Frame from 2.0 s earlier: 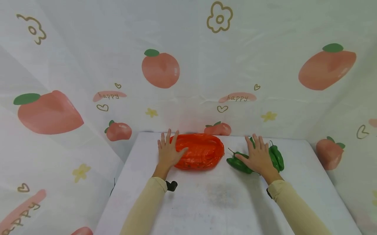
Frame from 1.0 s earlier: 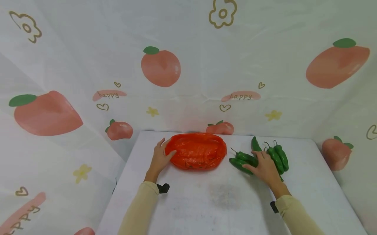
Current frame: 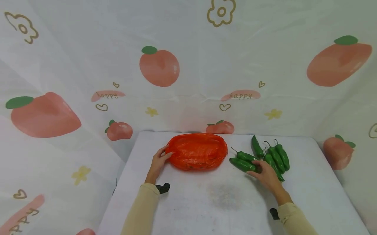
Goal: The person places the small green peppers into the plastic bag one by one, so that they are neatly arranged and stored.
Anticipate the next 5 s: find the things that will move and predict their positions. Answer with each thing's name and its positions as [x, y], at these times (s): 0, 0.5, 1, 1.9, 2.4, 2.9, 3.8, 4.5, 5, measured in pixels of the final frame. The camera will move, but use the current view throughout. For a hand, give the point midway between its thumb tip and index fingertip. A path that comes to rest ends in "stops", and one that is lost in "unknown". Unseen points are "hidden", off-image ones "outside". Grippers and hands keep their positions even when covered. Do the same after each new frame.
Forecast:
small green pepper: [243, 165] [243, 165] [243, 162] [235, 149] [225, 142] [218, 140] [202, 136] [194, 140] [191, 146]
right hand: [250, 169] [251, 170] [252, 167] [243, 151] [234, 144] [225, 141] [208, 135] [200, 141] [197, 145]

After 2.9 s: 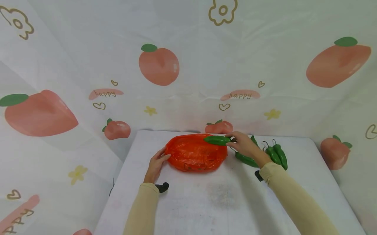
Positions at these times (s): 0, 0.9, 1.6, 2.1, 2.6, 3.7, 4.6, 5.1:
small green pepper: [217, 140] [201, 136] [193, 139] [190, 145] [191, 148] stops
right hand: [225, 141] [207, 135] [199, 140] [196, 145] [197, 147] [197, 149] [193, 146] [196, 148]

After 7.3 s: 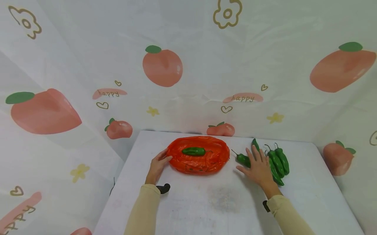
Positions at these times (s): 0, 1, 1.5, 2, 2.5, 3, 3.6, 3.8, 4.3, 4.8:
small green pepper: [245, 161] [247, 161] [247, 161] [250, 158] [250, 152] [245, 148] [230, 144] [226, 144] [216, 141] [204, 140]
right hand: [242, 159] [246, 161] [249, 161] [252, 159] [253, 154] [247, 148] [233, 144] [228, 144] [217, 141] [205, 140]

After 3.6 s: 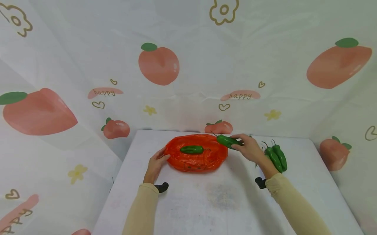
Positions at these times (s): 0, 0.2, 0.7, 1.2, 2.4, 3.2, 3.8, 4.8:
small green pepper: [229, 142] [224, 141] [214, 139] [203, 138] [190, 152] [189, 155] stops
right hand: [231, 142] [226, 142] [215, 139] [203, 139] [189, 152] [189, 154] [189, 148] unknown

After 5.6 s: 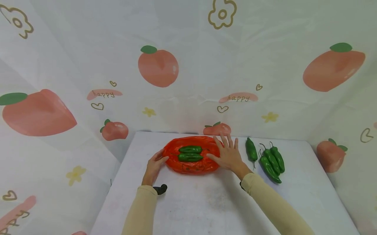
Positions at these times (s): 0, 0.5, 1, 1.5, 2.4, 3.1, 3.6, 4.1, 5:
small green pepper: [251, 149] [251, 149] [251, 149] [251, 149] [250, 147] [248, 147] [248, 147] [245, 144] [238, 139]
right hand: [210, 146] [221, 146] [231, 148] [243, 148] [248, 149] [249, 151] [249, 149] [248, 147] [243, 141]

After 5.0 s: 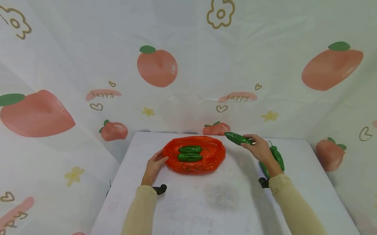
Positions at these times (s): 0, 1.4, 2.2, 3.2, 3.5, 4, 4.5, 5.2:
small green pepper: [237, 138] [210, 142] [196, 149] [187, 155] [186, 158] [185, 160] [188, 161] [189, 162]
right hand: [242, 141] [213, 142] [201, 148] [191, 155] [189, 158] [188, 161] stops

